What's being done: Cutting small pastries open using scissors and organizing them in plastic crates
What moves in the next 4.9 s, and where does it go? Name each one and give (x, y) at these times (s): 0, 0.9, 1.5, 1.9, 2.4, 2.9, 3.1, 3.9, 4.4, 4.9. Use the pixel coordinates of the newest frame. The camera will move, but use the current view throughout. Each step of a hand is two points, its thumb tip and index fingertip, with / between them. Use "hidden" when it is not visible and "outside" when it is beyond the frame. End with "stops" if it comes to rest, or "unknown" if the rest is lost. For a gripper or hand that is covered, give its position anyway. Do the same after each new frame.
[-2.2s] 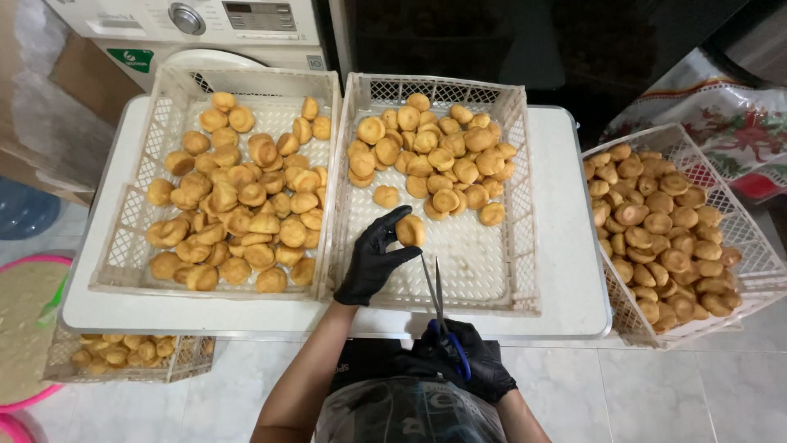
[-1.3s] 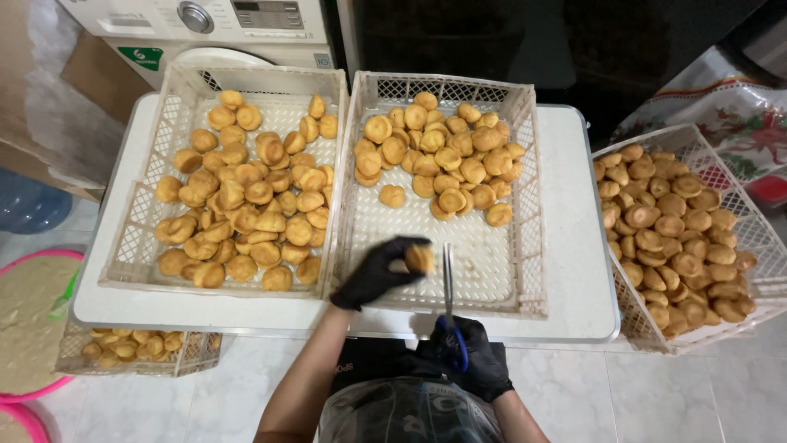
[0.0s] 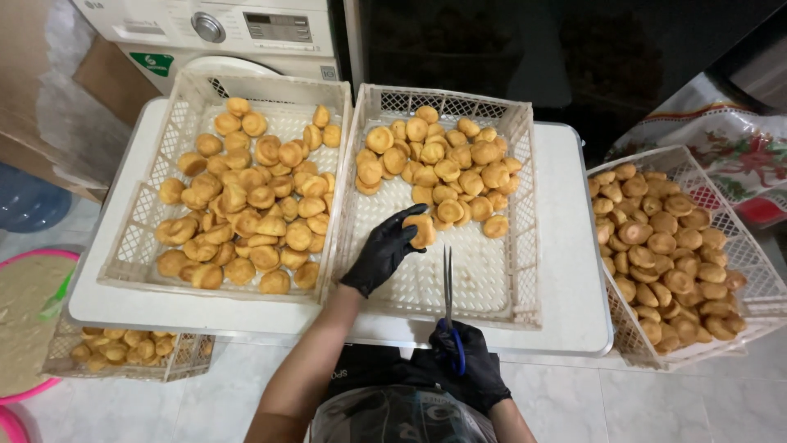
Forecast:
blue-handled scissors: (449, 317) (438, 328) (457, 322) (469, 321) (457, 319) (445, 324) (443, 327) (438, 321) (463, 314) (474, 315)
round golden pastry: (419, 230) (431, 276) hidden hidden hidden hidden hidden hidden hidden hidden
round golden pastry: hidden hidden hidden hidden (428, 225) (421, 238) (418, 239) (430, 274) (297, 163) hidden
left hand: (415, 227)/(422, 206) (430, 277)/(440, 261) (445, 228)/(436, 196) (446, 215)/(454, 206) (427, 234)/(421, 203) (427, 258)/(414, 216) (426, 261)/(410, 217) (433, 298)/(429, 238) (408, 198)/(371, 171) (438, 231)/(447, 212)
right hand: (433, 330)/(445, 345) (433, 355)/(430, 337) (441, 331)/(444, 347) (454, 328)/(460, 346) (443, 337)/(450, 337) (438, 351)/(439, 329) (438, 357)/(443, 331) (429, 348)/(432, 342) (452, 320)/(446, 334) (464, 320)/(454, 336)

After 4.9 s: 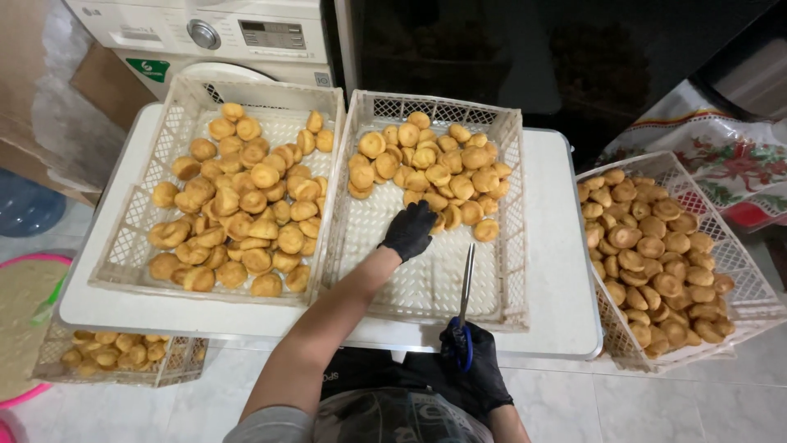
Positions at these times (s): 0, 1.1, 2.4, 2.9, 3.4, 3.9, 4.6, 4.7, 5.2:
blue-handled scissors: (462, 315) (456, 313) (437, 328) (431, 329) (427, 329) (424, 326) (445, 316) stops
round golden pastry: hidden hidden (404, 242) (398, 246) (397, 253) (415, 281) hidden hidden hidden
round golden pastry: hidden hidden (392, 285) (392, 285) (392, 285) (392, 285) (404, 277) (406, 276) (414, 271)
left hand: (429, 232)/(438, 214) (434, 226)/(437, 205) (410, 264)/(395, 223) (403, 266)/(388, 226) (402, 274)/(388, 234) (418, 307)/(408, 246) (402, 300)/(402, 276) (391, 284)/(400, 273) (424, 288)/(431, 248)
right hand: (453, 320)/(443, 336) (442, 326)/(444, 329) (437, 339)/(438, 343) (429, 342)/(429, 346) (421, 343)/(420, 347) (419, 352)/(413, 343) (435, 327)/(434, 339) (434, 329)/(434, 340) (430, 333)/(434, 331)

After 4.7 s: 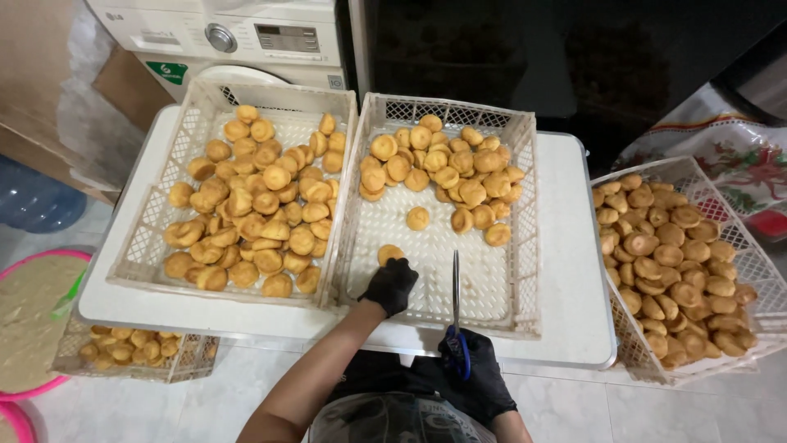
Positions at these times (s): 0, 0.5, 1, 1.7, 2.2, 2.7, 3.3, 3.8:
blue-handled scissors: (456, 322) (454, 322) (440, 327) (435, 332) (437, 330) (444, 329) (454, 324) (453, 323)
round golden pastry: (415, 281) (423, 276) (417, 256) (403, 248) (424, 278) (422, 279) hidden hidden
round golden pastry: (389, 253) (389, 253) (389, 253) (389, 253) (389, 253) (389, 253) (410, 253) (426, 252)
left hand: (401, 287)/(409, 277) (434, 293)/(441, 253) (423, 269)/(415, 234) (409, 267)/(394, 230) (426, 298)/(424, 258) (423, 298)/(427, 268) (382, 275)/(391, 257) (411, 257)/(416, 233)
right hand: (443, 334)/(443, 346) (439, 338)/(443, 337) (436, 341)/(441, 345) (428, 365)/(434, 337) (425, 337)/(428, 358) (423, 355)/(431, 354) (440, 339)/(441, 349) (437, 344)/(441, 340)

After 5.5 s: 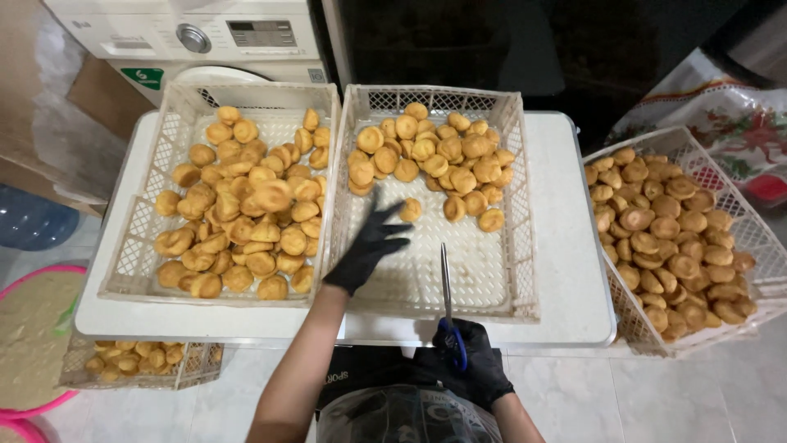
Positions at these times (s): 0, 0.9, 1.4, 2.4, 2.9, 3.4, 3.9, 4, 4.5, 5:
blue-handled scissors: (449, 315) (455, 310) (438, 324) (434, 326) (441, 321) (465, 310) (469, 313) (469, 312) (473, 311) (449, 319)
round golden pastry: (409, 209) (421, 225) (403, 241) (413, 260) (408, 264) hidden hidden hidden hidden hidden
round golden pastry: (454, 209) (454, 209) (454, 209) (454, 209) (454, 209) (454, 209) (461, 212) (463, 212) (470, 214) (424, 255)
left hand: (405, 238)/(377, 192) (435, 234)/(432, 210) (400, 240)/(407, 219) (411, 262)/(420, 244) (403, 263)/(410, 243) (457, 224)/(443, 187) (463, 214)/(458, 188) (459, 216)/(458, 193) (478, 230)/(472, 203) (423, 267)/(422, 232)
right hand: (432, 337)/(442, 340) (444, 327)/(445, 325) (440, 355)/(443, 329) (437, 344)/(428, 339) (432, 351)/(443, 337) (454, 316)/(451, 331) (457, 327)/(456, 325) (458, 323)/(456, 323) (459, 326)/(462, 331) (431, 343)/(441, 347)

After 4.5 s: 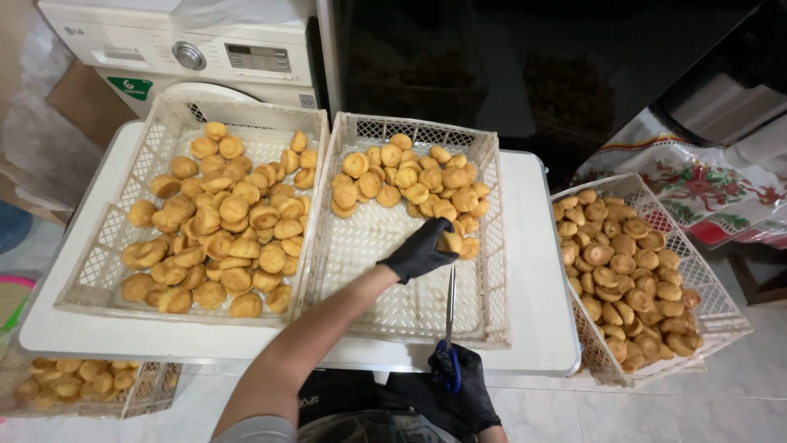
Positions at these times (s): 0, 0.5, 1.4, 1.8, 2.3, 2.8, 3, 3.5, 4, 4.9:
blue-handled scissors: (449, 337) (427, 344) (418, 350) (417, 350) (415, 350) (414, 350) (424, 346) (443, 337) (451, 340) (432, 336)
round golden pastry: (450, 242) (405, 278) (394, 275) (404, 296) (402, 297) (407, 301) (394, 286) hidden hidden hidden
round golden pastry: (469, 247) (469, 247) (469, 247) (469, 247) (469, 247) (469, 247) (469, 247) (469, 247) (447, 251) (403, 258)
left hand: (456, 257)/(452, 232) (404, 290)/(405, 256) (399, 298)/(391, 256) (405, 317)/(406, 278) (406, 308)/(402, 269) (411, 323)/(407, 273) (392, 291)/(392, 269) (470, 262)/(464, 218) (472, 260)/(477, 241) (402, 264)/(404, 242)
right hand: (435, 352)/(438, 357) (408, 367)/(418, 372) (413, 384)/(419, 357) (406, 367)/(409, 366) (408, 373)/(412, 357) (400, 378)/(405, 370) (401, 376)/(410, 372) (427, 351)/(428, 350) (434, 351)/(438, 356) (416, 353)/(420, 356)

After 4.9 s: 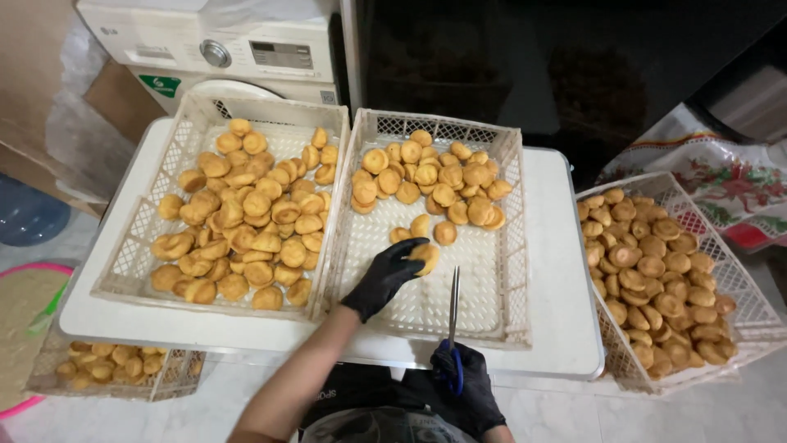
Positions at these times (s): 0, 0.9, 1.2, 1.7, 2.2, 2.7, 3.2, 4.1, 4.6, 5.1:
blue-handled scissors: (451, 337) (437, 351) (437, 348) (446, 342) (443, 350) (449, 341) (441, 347) (431, 349) stops
round golden pastry: (424, 258) (411, 263) (426, 283) (388, 248) (337, 196) (286, 143) stops
round golden pastry: hidden hidden (416, 263) (416, 263) (419, 267) (432, 255) (419, 266) (410, 267) (417, 289) (410, 298)
left hand: (423, 264)/(425, 243) (408, 263)/(405, 241) (423, 287)/(427, 262) (392, 251)/(394, 229) (420, 292)/(429, 268) (444, 265)/(447, 243) (421, 266)/(423, 244) (409, 269)/(413, 248) (416, 292)/(422, 272) (407, 298)/(416, 279)
right hand: (435, 353)/(439, 357) (427, 375)/(428, 361) (424, 374)/(424, 373) (431, 353)/(440, 371) (428, 374)/(434, 375) (433, 361)/(438, 356) (429, 361)/(435, 358) (429, 374)/(433, 354) (413, 374)/(410, 363) (420, 351)/(425, 374)

